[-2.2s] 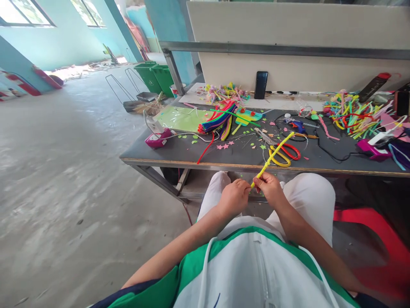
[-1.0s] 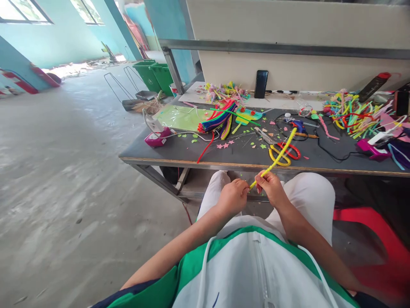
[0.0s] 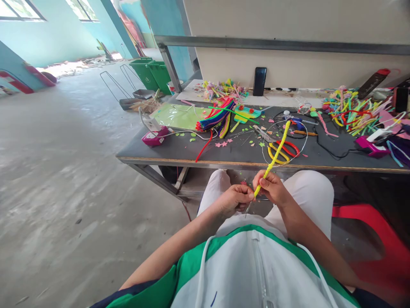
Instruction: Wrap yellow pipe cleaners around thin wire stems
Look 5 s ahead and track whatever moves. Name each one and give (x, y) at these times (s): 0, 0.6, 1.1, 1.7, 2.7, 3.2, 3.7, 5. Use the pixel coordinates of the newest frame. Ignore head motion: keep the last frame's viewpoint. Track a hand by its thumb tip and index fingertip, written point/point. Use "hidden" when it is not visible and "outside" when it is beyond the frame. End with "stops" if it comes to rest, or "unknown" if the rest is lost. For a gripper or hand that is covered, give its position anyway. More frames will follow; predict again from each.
wire stem wrapped in yellow pipe cleaner: (275, 159) (265, 153) (270, 153) (268, 152) (276, 167) (266, 151) (257, 138) (264, 149)
right hand: (260, 180)/(258, 184) (250, 182)/(253, 187) (251, 183)/(253, 187) (261, 172)/(259, 172) (272, 173)/(268, 181) unknown

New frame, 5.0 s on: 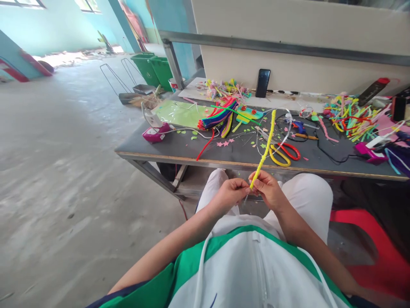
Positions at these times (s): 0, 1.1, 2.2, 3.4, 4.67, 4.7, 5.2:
wire stem wrapped in yellow pipe cleaner: (266, 151) (266, 164) (269, 164) (267, 162) stops
left hand: (253, 189)/(247, 194) (253, 198)/(249, 201) (251, 192)/(249, 198) (252, 196)/(249, 200) (253, 196)/(246, 202) (252, 197)/(246, 202) (253, 193)/(248, 199)
right hand: (253, 180)/(251, 179) (258, 181)/(256, 188) (252, 187)/(252, 190) (255, 185)/(253, 188) (252, 186)/(253, 192) (253, 186)/(253, 192) (253, 185)/(251, 186)

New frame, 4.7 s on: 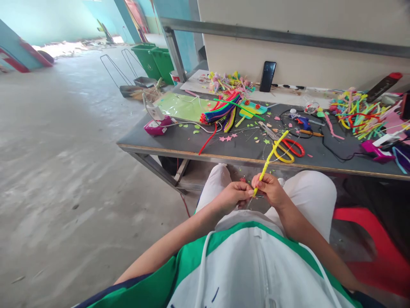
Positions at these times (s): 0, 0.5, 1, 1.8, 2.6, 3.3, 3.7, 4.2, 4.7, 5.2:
wire stem wrapped in yellow pipe cleaner: (267, 160) (270, 159) (271, 163) (274, 158) (281, 161) (281, 160) (279, 157) (282, 159) (282, 162) (294, 152)
left hand: (256, 192)/(249, 198) (257, 189)/(250, 195) (255, 191)/(251, 197) (251, 190)/(248, 194) (253, 193)/(249, 196) (257, 192)/(253, 200) (252, 193)/(254, 196) (254, 191)/(251, 196) (260, 201)/(256, 203) (248, 186)/(248, 190)
right hand: (256, 182)/(256, 188) (256, 181)/(254, 182) (257, 184)/(257, 186) (255, 180)/(256, 182) (258, 185)/(257, 187) (261, 185)/(259, 188) (259, 179)/(261, 183) (260, 181)/(261, 186) (268, 190)/(265, 194) (260, 175)/(261, 179)

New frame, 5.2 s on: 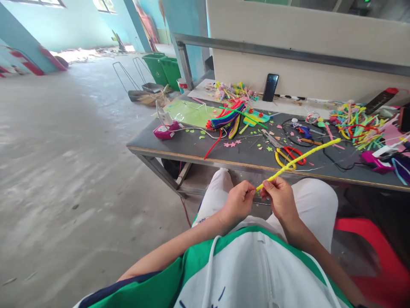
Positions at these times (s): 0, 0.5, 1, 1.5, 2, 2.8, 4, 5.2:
wire stem wrapped in yellow pipe cleaner: (297, 160) (280, 162) (278, 162) (295, 167) (293, 168) (284, 163) (281, 166) (291, 164)
left hand: (252, 191)/(252, 194) (257, 197)/(251, 201) (259, 199)/(254, 203) (253, 195)/(254, 199) (259, 203)/(253, 207) (253, 192)/(250, 196) (257, 195)/(251, 199) (261, 205)/(257, 209)
right hand: (264, 181)/(265, 185) (261, 187)/(260, 190) (264, 188)/(263, 193) (268, 177)/(269, 181) (269, 185)/(270, 189) (262, 179)/(264, 183) (265, 184)/(262, 183) (267, 193)/(265, 197)

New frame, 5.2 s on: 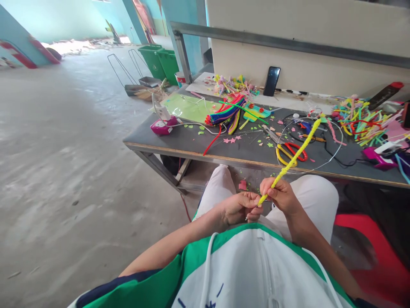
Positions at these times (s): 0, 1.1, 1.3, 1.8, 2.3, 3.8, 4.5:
wire stem wrapped in yellow pipe cleaner: (293, 161) (287, 157) (289, 158) (293, 163) (288, 158) (275, 166) (268, 174)
left hand: (261, 202)/(257, 206) (259, 196)/(255, 199) (261, 201)/(258, 202) (263, 205)/(261, 211) (262, 194)/(259, 201) (270, 203)/(272, 208) (267, 170)/(262, 175)
right hand: (268, 190)/(265, 194) (261, 189)/(260, 192) (262, 193)/(262, 198) (267, 196)/(263, 200) (260, 194)/(257, 191) (274, 172)/(266, 172) (267, 173)/(263, 180)

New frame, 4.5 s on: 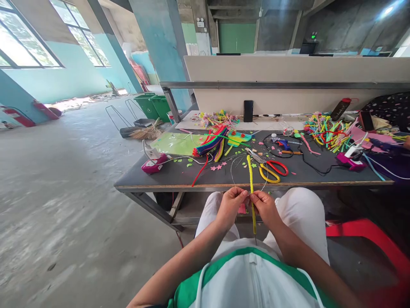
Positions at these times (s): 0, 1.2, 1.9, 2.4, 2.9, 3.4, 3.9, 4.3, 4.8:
wire stem wrapped in yellow pipe cleaner: (252, 195) (254, 144) (253, 144) (254, 145) (254, 146) (257, 145) (262, 145) (260, 155) (256, 156)
yellow pipe cleaner: hidden hidden hidden hidden (218, 147) (221, 147) (222, 174) (224, 201) (252, 195)
left hand: (249, 192)/(246, 196) (218, 154)/(217, 155) (216, 153)/(216, 154) (214, 150)/(214, 152) (214, 153)/(216, 152) (221, 150)/(223, 147) unknown
right hand: (250, 194)/(250, 201) (250, 152)/(251, 157) (250, 152)/(250, 157) (250, 153)/(250, 158) (250, 153)/(250, 158) (252, 152)/(252, 157) (259, 154)/(255, 158) (257, 167)/(255, 171) (252, 171)/(251, 175)

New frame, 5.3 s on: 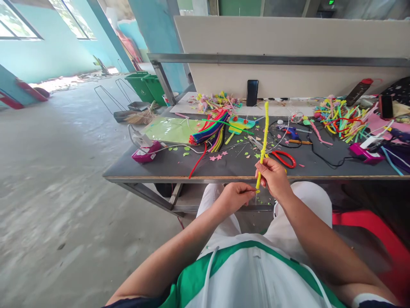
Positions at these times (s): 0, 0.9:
left hand: (255, 194)/(255, 199) (256, 188)/(259, 191)

